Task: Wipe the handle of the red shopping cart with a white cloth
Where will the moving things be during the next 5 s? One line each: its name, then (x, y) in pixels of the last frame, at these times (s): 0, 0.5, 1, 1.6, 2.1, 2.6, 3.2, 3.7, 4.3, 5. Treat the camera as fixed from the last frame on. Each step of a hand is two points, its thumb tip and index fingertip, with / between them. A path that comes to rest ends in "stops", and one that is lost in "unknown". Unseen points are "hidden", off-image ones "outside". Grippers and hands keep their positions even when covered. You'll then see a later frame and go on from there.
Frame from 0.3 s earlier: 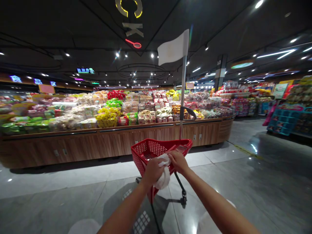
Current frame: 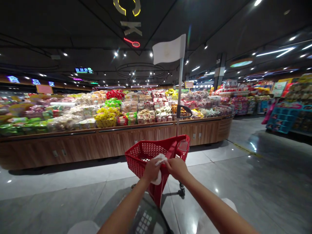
red shopping cart: (155, 161) (154, 168) (150, 168) (145, 172) (151, 171) (152, 171) (154, 172) (157, 170) (162, 166) (166, 163)
white cloth: (157, 168) (150, 173) (167, 170) (167, 172) (135, 181) (152, 181) (164, 177) (135, 191) (148, 187) (145, 186)
left hand: (159, 163)/(163, 161) (153, 165)/(156, 165) (169, 166)/(171, 160) (171, 165)/(172, 160) (141, 176)/(144, 171) (155, 176)/(156, 170) (166, 173)/(167, 167) (137, 186)/(139, 180) (150, 185)/(152, 177) (150, 191)/(154, 185)
right hand: (167, 159)/(168, 165) (180, 159)/(182, 165) (180, 155)/(182, 161) (177, 155)/(179, 160) (184, 153)/(185, 157) (171, 166)/(171, 168) (172, 165)/(172, 168) (175, 160)/(175, 162) (157, 176)/(156, 177) (158, 183)/(157, 186)

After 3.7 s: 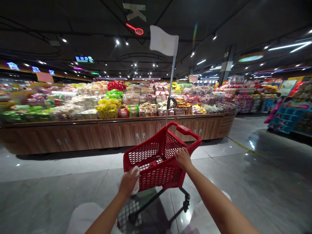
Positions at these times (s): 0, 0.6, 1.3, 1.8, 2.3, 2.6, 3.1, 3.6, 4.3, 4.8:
red shopping cart: (157, 161) (161, 158) (166, 156) (169, 155) (167, 154) (166, 154) (163, 155) (161, 154) (157, 155) (157, 160)
white cloth: (135, 180) (148, 176) (145, 175) (149, 171) (149, 173) (159, 180) (148, 179) (159, 183) (152, 184) (145, 184)
left hand: (137, 176)/(139, 170) (150, 175)/(152, 167) (149, 180)/(153, 175) (153, 176)/(155, 170) (151, 176)/(155, 169) (163, 180)/(165, 174) (150, 185)/(152, 171) (162, 185)/(161, 177) (156, 186)/(159, 178) (146, 181)/(151, 181)
right hand: (175, 153)/(175, 155) (157, 167)/(156, 168) (157, 173)/(157, 177) (168, 174)/(169, 178) (167, 180)/(167, 178) (169, 183)/(167, 179) (166, 185)/(164, 179) (166, 184)/(166, 180) (165, 180)/(164, 179) (174, 184)/(173, 184)

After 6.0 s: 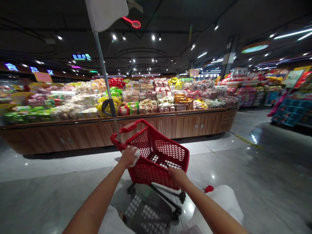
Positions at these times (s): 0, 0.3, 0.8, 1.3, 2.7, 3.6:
red shopping cart: (154, 157) (151, 159) (152, 157) (153, 158) (166, 157) (172, 150)
white cloth: (135, 156) (159, 168) (130, 157) (152, 167) (129, 155) (151, 143)
left hand: (134, 156)/(139, 151) (166, 171)/(167, 165) (132, 154)/(135, 152) (154, 164)/(157, 162) (141, 157)/(143, 152) (159, 142)/(162, 139)

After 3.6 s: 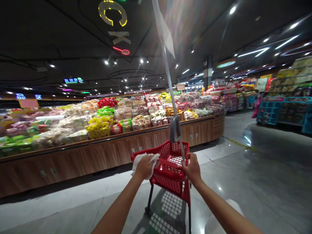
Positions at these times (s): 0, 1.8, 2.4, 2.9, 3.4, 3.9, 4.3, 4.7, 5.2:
red shopping cart: (168, 167) (165, 165) (158, 167) (157, 168) (156, 167) (157, 168) (157, 168) (155, 167) (157, 167)
white cloth: (146, 163) hidden (142, 166) (148, 164) (149, 164) (144, 167) (145, 166) (155, 163) (141, 168)
right hand: (180, 161)/(180, 158) (174, 159)/(177, 163) (168, 161)/(170, 165) stops

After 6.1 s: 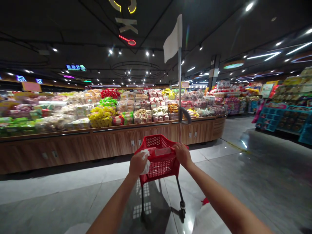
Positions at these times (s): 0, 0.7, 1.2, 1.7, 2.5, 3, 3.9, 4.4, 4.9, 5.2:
red shopping cart: (158, 159) (154, 160) (153, 166) (151, 168) (151, 169) (150, 169) (153, 167) (157, 168) (161, 164) (165, 162)
white cloth: (145, 162) (148, 165) (151, 173) (165, 171) (159, 173) (154, 174) (141, 179) (140, 186) (140, 193) (146, 190)
left hand: (147, 154)/(147, 155) (147, 158)/(150, 158) (152, 163)/(155, 165) (165, 164)/(167, 163) (159, 170)/(163, 164) (155, 170)/(156, 165) (146, 175)/(146, 169) (139, 187)/(144, 179) (141, 191)/(145, 184) (145, 189)/(151, 183)
right hand: (173, 149)/(172, 150) (151, 165)/(153, 167) (169, 166)/(170, 170) (170, 163)/(171, 167) (168, 163)/(170, 167) (169, 160)/(171, 165) (171, 160)/(173, 164) (169, 165)/(171, 167) (155, 176)/(155, 177) (159, 183)/(160, 191)

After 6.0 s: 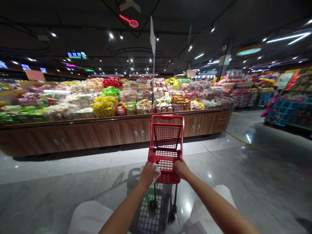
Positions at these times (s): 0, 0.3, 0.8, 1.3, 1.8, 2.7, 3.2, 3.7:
red shopping cart: (166, 150) (161, 150) (154, 154) (146, 160) (141, 161) (143, 159) (143, 160) (147, 160)
white cloth: (156, 173) (157, 177) (141, 166) (126, 161) (148, 174) (131, 164) (152, 167) (125, 161)
left hand: (156, 172)/(157, 169) (160, 176)/(162, 170) (143, 165)/(149, 164) (133, 159)/(134, 159) (154, 174)/(157, 169) (136, 163)/(139, 160) (157, 168)/(158, 163) (131, 160)/(133, 154)
right hand: (172, 166)/(172, 171) (164, 172)/(163, 174) (168, 171)/(170, 177) (170, 169)/(170, 175) (157, 177)/(157, 177) (166, 168)/(167, 171) (167, 168)/(167, 170) (171, 167)/(172, 169)

